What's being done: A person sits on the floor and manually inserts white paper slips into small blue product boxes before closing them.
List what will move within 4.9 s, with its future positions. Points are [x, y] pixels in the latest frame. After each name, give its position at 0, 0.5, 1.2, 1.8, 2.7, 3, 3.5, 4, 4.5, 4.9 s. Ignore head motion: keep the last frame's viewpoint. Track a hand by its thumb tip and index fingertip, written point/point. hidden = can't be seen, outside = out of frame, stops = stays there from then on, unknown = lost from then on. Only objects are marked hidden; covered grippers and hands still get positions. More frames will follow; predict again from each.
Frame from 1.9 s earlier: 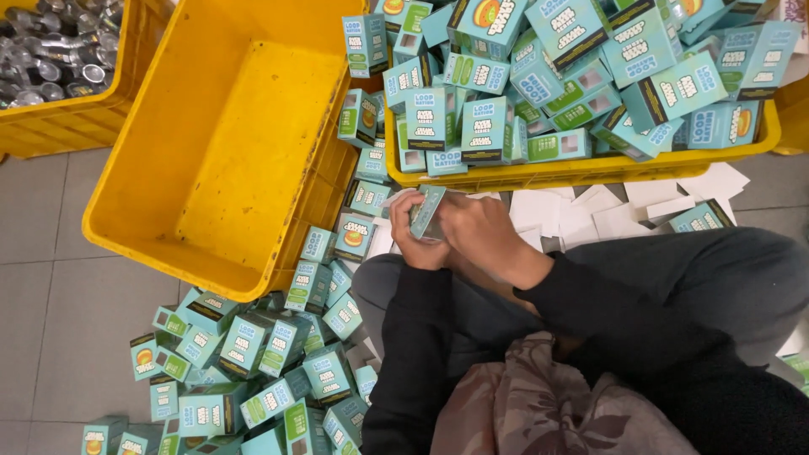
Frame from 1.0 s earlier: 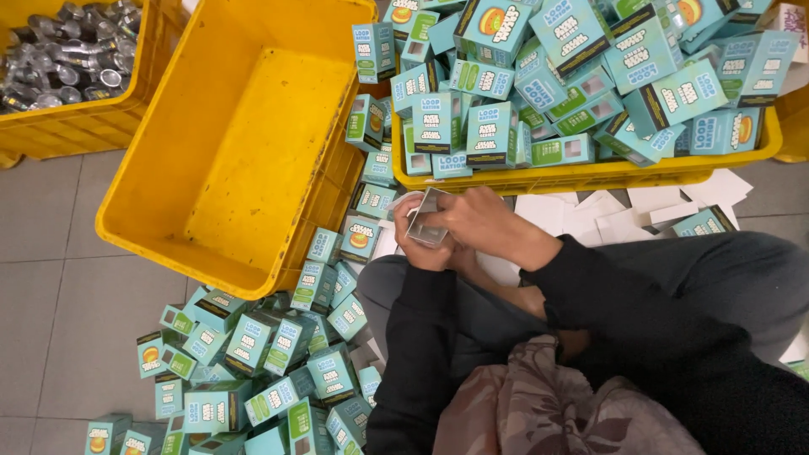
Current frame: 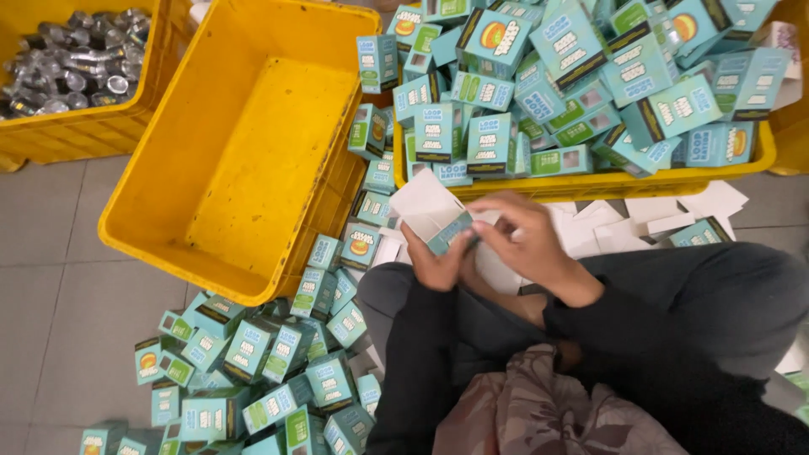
small blue product box: [440, 225] [494, 279] [504, 297] [488, 283] [488, 274] [489, 274] [488, 268] [497, 250] [515, 244] [522, 250]
left hand: [479, 230]/[411, 212] [503, 287]/[463, 252] [508, 296]/[478, 277] [513, 304]/[448, 264] [515, 294]/[435, 236] [511, 289]/[430, 234] [495, 272]/[432, 229] [514, 262]/[448, 210] [534, 265]/[460, 207] [536, 272]/[465, 208]
right hand: [475, 221]/[467, 201] [507, 273]/[493, 243] [510, 287]/[513, 279] [497, 292]/[498, 275] [495, 259]/[478, 243] [497, 257]/[478, 243] [483, 267]/[470, 237] [498, 246]/[489, 221] [504, 253]/[489, 226] [514, 254]/[492, 235]

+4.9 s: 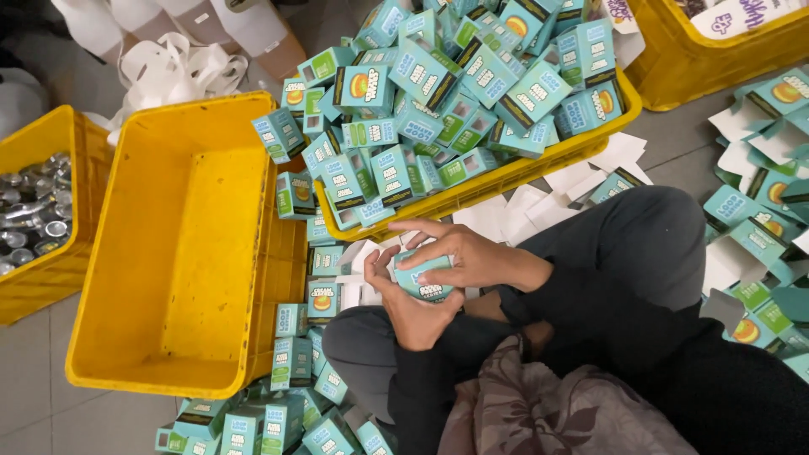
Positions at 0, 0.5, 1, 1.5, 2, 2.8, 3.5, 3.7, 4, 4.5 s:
small blue product box: [423, 273] [425, 271] [441, 285] [445, 285] outside [448, 15] stops
left hand: [457, 284]/[375, 246] [454, 272]/[385, 251] [420, 275]/[413, 266] [433, 292]/[412, 271] [370, 302]/[340, 292] [381, 299]/[358, 290] [377, 296]/[356, 290] stops
right hand: [421, 278]/[396, 268] [438, 258]/[423, 233] [451, 256]/[436, 248] [456, 284]/[434, 253] [459, 0]/outside outside [785, 233]/outside [784, 244]/outside [791, 235]/outside outside

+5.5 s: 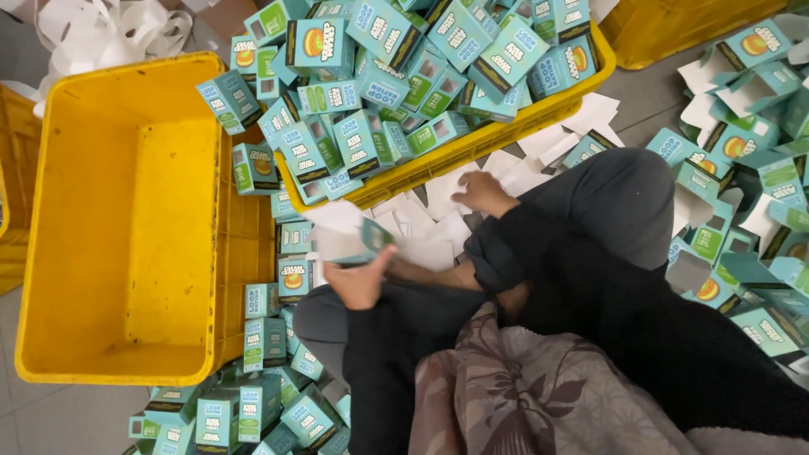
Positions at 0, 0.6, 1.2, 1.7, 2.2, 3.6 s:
small blue product box: [354, 238] [327, 238] [335, 236] [335, 235] [310, 241] [370, 226]
white paper slip: [447, 192] [447, 192] [428, 203] [429, 212] [386, 223] hidden
left hand: [397, 251]/[348, 234] [355, 226]/[296, 232] [366, 228]/[309, 227] [366, 228]/[310, 228] [324, 226]/[283, 259] [395, 238]/[351, 220]
right hand: [452, 196]/[461, 184] [445, 215]/[449, 178] [431, 204]/[424, 185] [432, 197]/[422, 187] [393, 214]/[384, 194] [455, 220]/[456, 206]

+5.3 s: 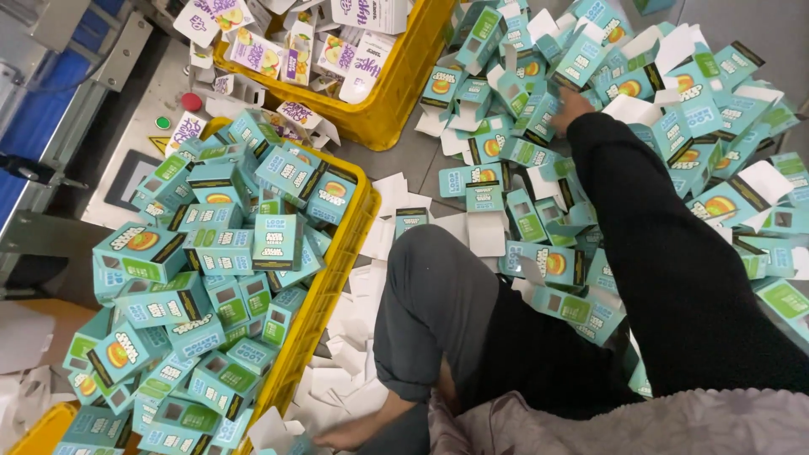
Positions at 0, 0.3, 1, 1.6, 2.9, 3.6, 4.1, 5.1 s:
small blue product box: hidden [311, 410] [303, 404] outside outside outside outside outside
small blue product box: [541, 116] [551, 109] [461, 230] [373, 348] stops
right hand: [556, 121]/[559, 94] [561, 105]/[555, 99] [322, 416]/[317, 428] [337, 421]/[352, 366] outside outside outside outside

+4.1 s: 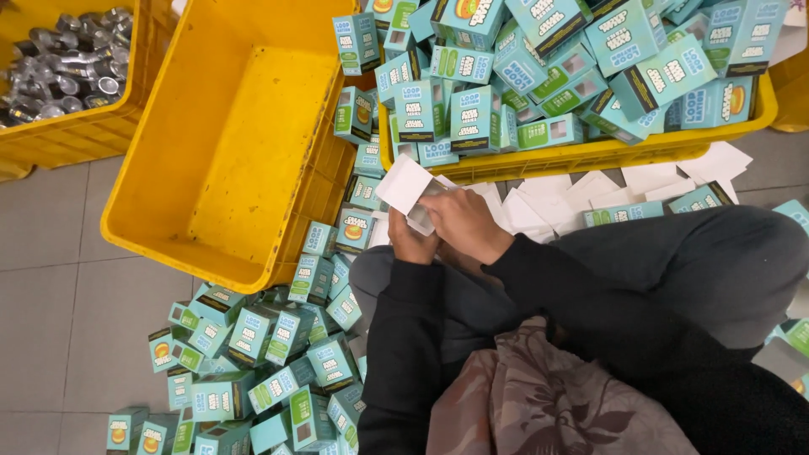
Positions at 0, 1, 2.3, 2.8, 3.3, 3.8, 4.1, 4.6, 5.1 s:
small blue product box: [421, 206] [478, 269] [474, 261] [465, 258] [467, 258] [448, 249] [451, 250] [535, 152] [550, 116]
left hand: [436, 213]/[411, 194] [507, 297]/[435, 254] [507, 278]/[405, 238] [500, 275]/[390, 238] [505, 275]/[398, 235] [486, 266]/[374, 238] [492, 267]/[382, 237] [472, 255]/[393, 214] [431, 234]/[401, 213]
right hand: [434, 206]/[423, 209] [507, 274]/[491, 235] [477, 238]/[471, 227] [476, 252]/[459, 229] [452, 262]/[436, 242] [466, 253]/[457, 220] [469, 251]/[463, 235] [550, 168]/[575, 124] [558, 114]/[594, 93]

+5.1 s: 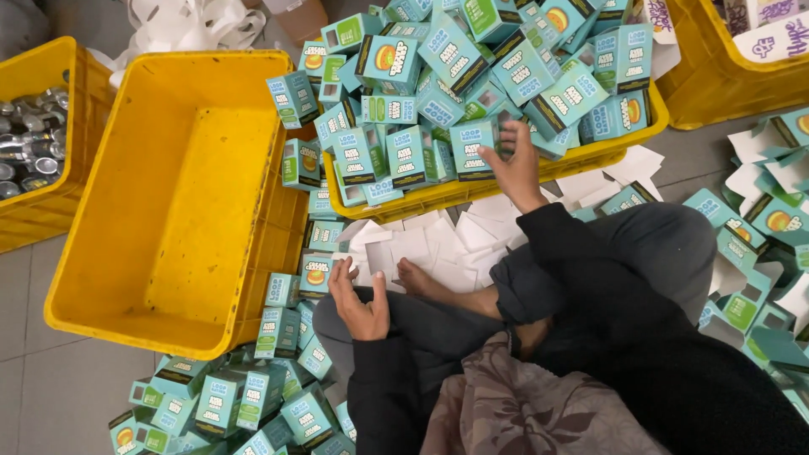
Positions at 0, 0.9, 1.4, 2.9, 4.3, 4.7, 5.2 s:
small blue product box: [583, 215] [583, 215] [583, 215] [305, 238] [317, 238] [350, 233] [365, 234]
white paper slip: hidden hidden hidden [408, 240] [408, 240] [408, 240] [375, 222]
left hand: [380, 270]/[348, 254] [384, 269]/[363, 251] [390, 267]/[369, 252] [335, 236]/[294, 238] [341, 237]/[299, 236] [368, 243]/[333, 228] [378, 248]/[346, 228]
right hand: [478, 147]/[506, 125] [650, 156]/[648, 148] [615, 209]/[600, 192] [453, 233]/[451, 225] [436, 249]/[433, 226] [441, 253]/[430, 233] [398, 229]/[376, 220]

